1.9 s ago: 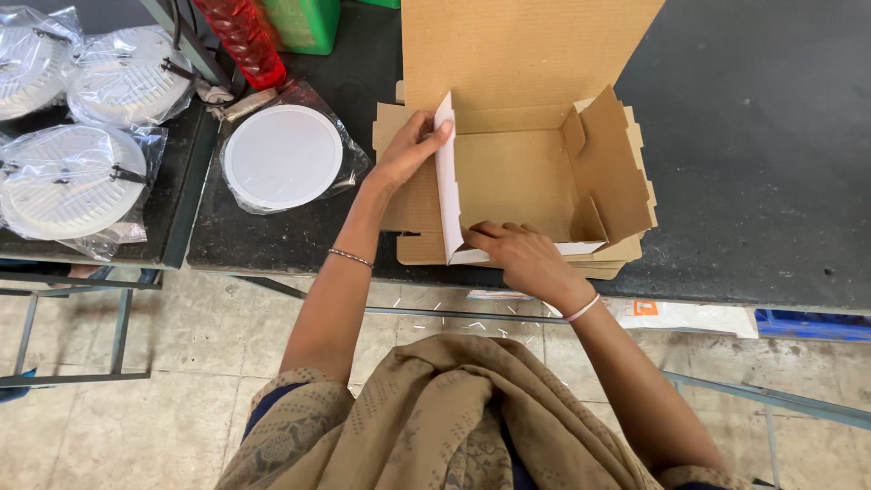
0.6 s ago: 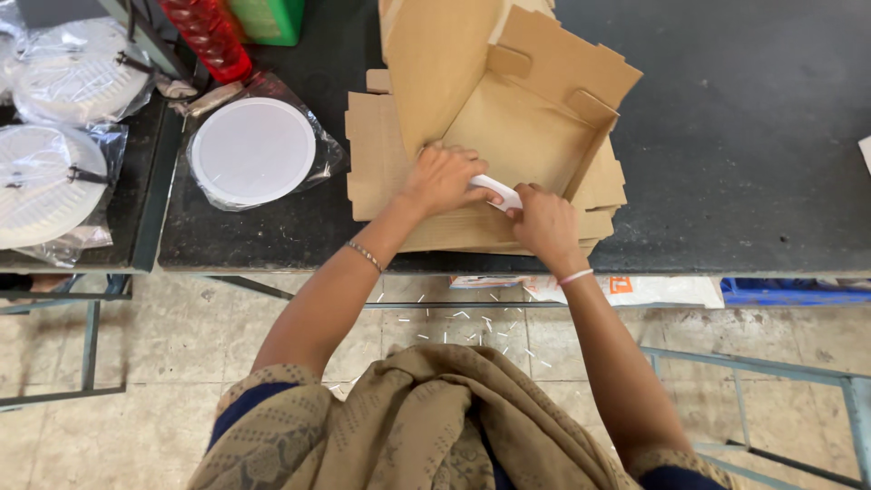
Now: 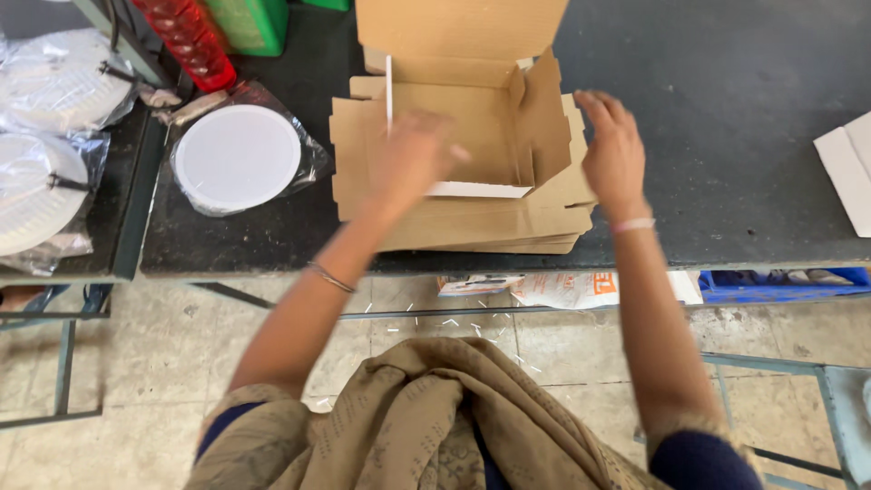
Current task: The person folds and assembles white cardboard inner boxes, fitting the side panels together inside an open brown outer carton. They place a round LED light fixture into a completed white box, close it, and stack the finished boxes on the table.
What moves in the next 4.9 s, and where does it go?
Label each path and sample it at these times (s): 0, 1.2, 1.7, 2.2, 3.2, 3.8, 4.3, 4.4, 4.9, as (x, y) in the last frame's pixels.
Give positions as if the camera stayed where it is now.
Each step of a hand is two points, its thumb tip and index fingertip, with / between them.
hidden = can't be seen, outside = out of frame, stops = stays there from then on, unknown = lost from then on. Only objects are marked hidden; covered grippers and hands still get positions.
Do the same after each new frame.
white folding cardboard box: (460, 129) (434, 120) (436, 121) (426, 118) (427, 116) (426, 117) (425, 118) (425, 121) (437, 123)
left hand: (454, 158)/(445, 128) (452, 196)/(436, 189) (446, 214)/(446, 212) (446, 177)/(427, 165) (451, 176)/(446, 163) (455, 178)/(445, 177) (458, 166)/(444, 173) (457, 168)/(444, 175) (482, 161)/(472, 164)
right hand: (597, 140)/(575, 102) (519, 176)/(504, 160) (537, 177)/(501, 162) (517, 141)/(508, 134) (490, 163)/(477, 137) (479, 175)/(482, 153) (471, 177)/(480, 157) (471, 178)/(481, 157) (524, 162)/(522, 141)

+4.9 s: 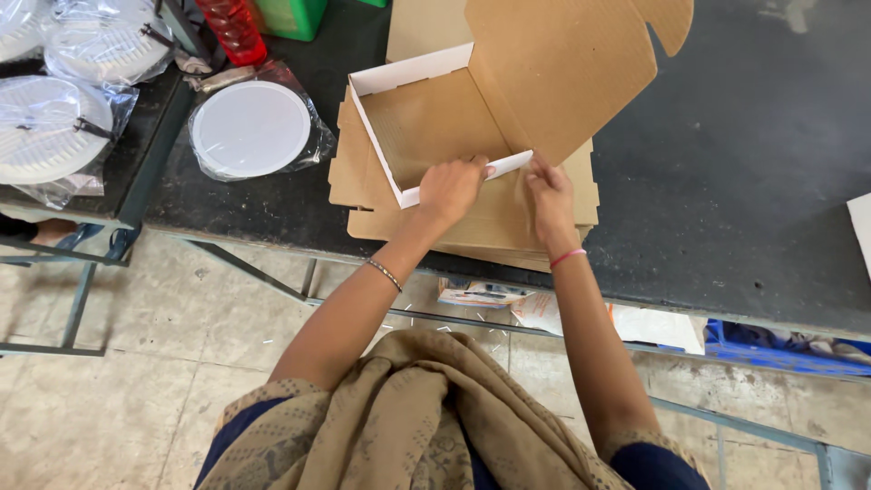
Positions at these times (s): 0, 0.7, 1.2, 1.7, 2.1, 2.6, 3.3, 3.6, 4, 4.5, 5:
white folding cardboard box: (442, 122) (463, 153) (473, 173) (471, 165) (471, 165) (468, 149) (471, 161) (465, 154) (469, 149) (471, 165) (483, 66)
round white LED light in plastic bag: (250, 129) (250, 129) (265, 117) (487, 144) (469, 173) (469, 173) (469, 173) (469, 173) (469, 173) hidden hidden
left hand: (488, 169)/(479, 171) (406, 112)/(386, 70) (242, 114)/(214, 116) (464, 170)/(479, 142) (421, 93)/(416, 76) (432, 12)/outside (387, 150)/(407, 116) (417, 62)/(432, 12) (414, 82)/(430, 47) (409, 239)/(412, 176) (426, 19)/outside
right hand: (530, 177)/(532, 155) (550, 170)/(555, 156) (558, 166)/(565, 151) (595, 153)/(582, 155) (604, 116)/(613, 110) (576, 51)/(583, 41) (574, 158)/(561, 141) (621, 84)/(601, 67) (605, 102)/(588, 85) (531, 253)/(537, 186) (600, 48)/(623, 26)

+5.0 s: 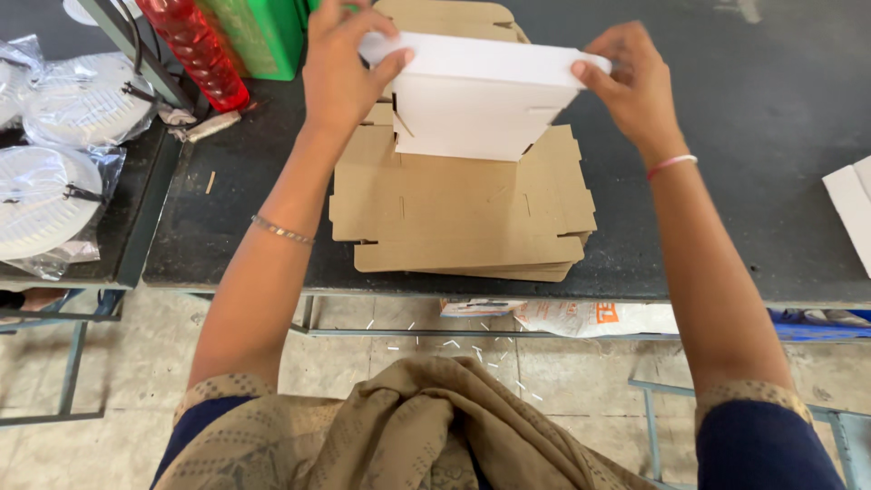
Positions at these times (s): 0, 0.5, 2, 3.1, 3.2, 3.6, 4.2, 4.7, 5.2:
white folding cardboard box: (476, 98) (479, 82) (468, 86) (456, 83) (452, 80) (460, 86) (749, 181) outside outside
left hand: (410, 54)/(385, 22) outside (450, 42)/(411, 27) (456, 49)/(418, 34) (457, 47)/(417, 29) (445, 68)/(411, 29) (613, 289)/(671, 275) (587, 259)/(588, 220) (546, 248)/(539, 211)
right hand: (579, 63)/(598, 40) (595, 12)/(597, 17) (481, 173)/(474, 166) (400, 148)/(393, 146) (395, 200)/(388, 195) (386, 236)/(372, 237) (712, 252)/(691, 243) outside outside

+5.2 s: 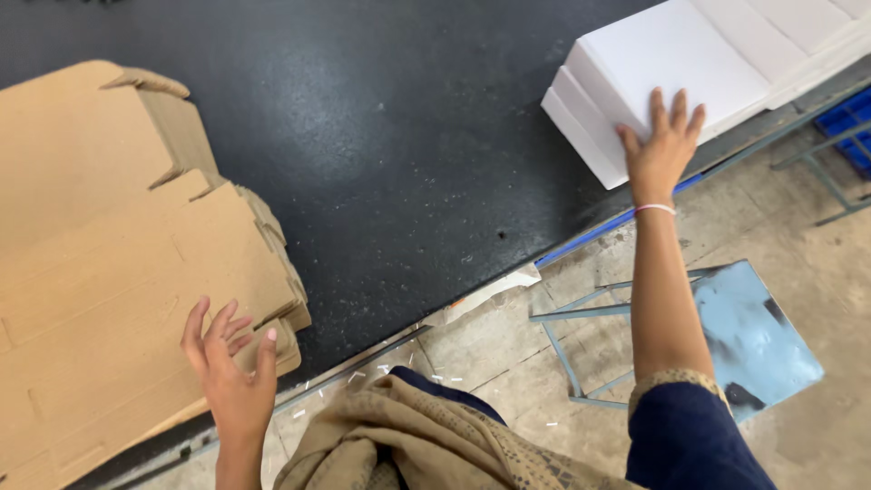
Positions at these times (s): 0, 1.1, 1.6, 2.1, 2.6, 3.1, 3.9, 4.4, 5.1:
white folding cardboard box: (667, 75) hidden (631, 114) (631, 114) hidden hidden hidden hidden hidden
white folding cardboard box: (109, 272) (127, 301) (143, 277) (68, 269) (144, 303) (122, 289) (150, 272) (139, 275) (68, 344)
left hand: (270, 335)/(233, 306) (55, 426)/outside (119, 336)/(50, 340) unknown
right hand: (619, 131)/(657, 89) (186, 322)/(177, 284) (265, 265)/(320, 228) (247, 257)/(266, 231) (335, 262)/(330, 247) (203, 322)/(216, 287) (184, 230)/(173, 197) (121, 175)/(159, 198) (223, 440)/(211, 403)

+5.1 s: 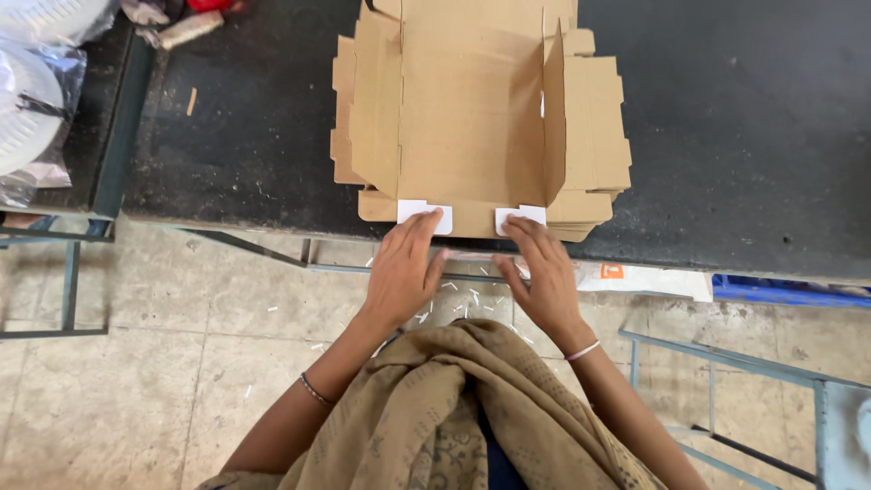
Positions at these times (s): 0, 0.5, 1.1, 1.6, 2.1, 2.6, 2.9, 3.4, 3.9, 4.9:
white folding cardboard box: (470, 116) (470, 106) (490, 112) (500, 121) (510, 126) (500, 130) (513, 100) (532, 98) (491, 96) (470, 103)
left hand: (447, 253)/(437, 210) (393, 178)/(375, 136) outside/(431, 8) (404, 41)/(426, 34) (447, 81)/(424, 56) (427, 86)/(406, 47) (444, 143)/(412, 123) (502, 169)/(473, 148) (460, 130)/(467, 93) (496, 196)/(470, 193)
right hand: (496, 262)/(506, 228) (501, 207)/(488, 190) (525, 202)/(520, 191) (513, 213)/(485, 191) (474, 220)/(460, 201) (444, 211)/(468, 180) (506, 188)/(505, 167) (525, 186)/(520, 170) (634, 104)/(601, 57) (562, 159)/(545, 150)

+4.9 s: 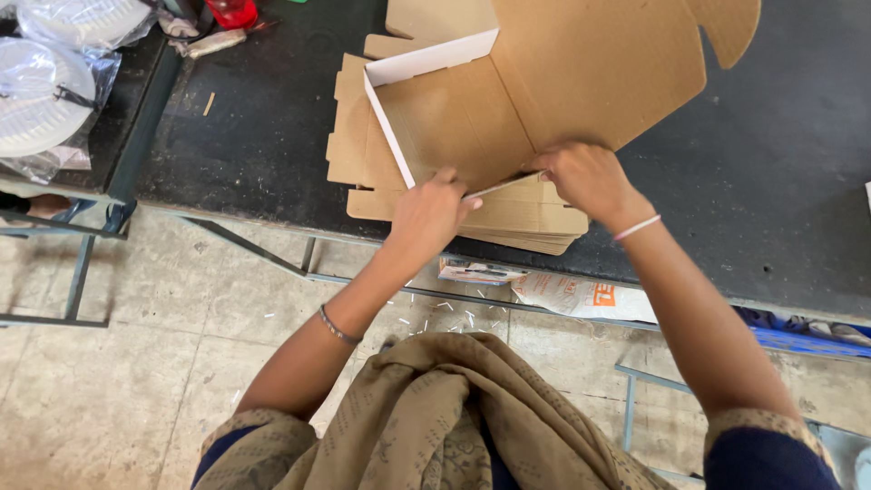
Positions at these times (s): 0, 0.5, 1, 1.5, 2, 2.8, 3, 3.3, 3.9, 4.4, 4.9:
white folding cardboard box: (460, 120) (461, 110) (458, 116) (487, 100) (463, 111) (463, 111) (463, 111) (463, 111) (463, 111) (469, 106) (461, 105)
round white LED light in plastic bag: (30, 95) (30, 95) (30, 95) (30, 95) (64, 100) (260, 111) (271, 109) (258, 135) (484, 97) (455, 129) (455, 129)
left hand: (480, 207)/(457, 204) (457, 173)/(449, 151) (484, 180)/(459, 182) (481, 152)/(474, 112) (12, 78)/outside (241, 110)/(206, 88) (268, 107)/(223, 83) (244, 132)/(212, 112) (336, 78)/(317, 45) outside (407, 39)/outside
right hand: (546, 177)/(531, 168) (522, 155)/(490, 122) (487, 184)/(496, 163) (558, 119)/(550, 108) (342, 128)/(330, 119) (308, 122)/(323, 108) (321, 123)/(343, 99) (298, 131)/(329, 104) (526, 116)/(567, 99) (604, 9)/outside (565, 91)/(572, 52)

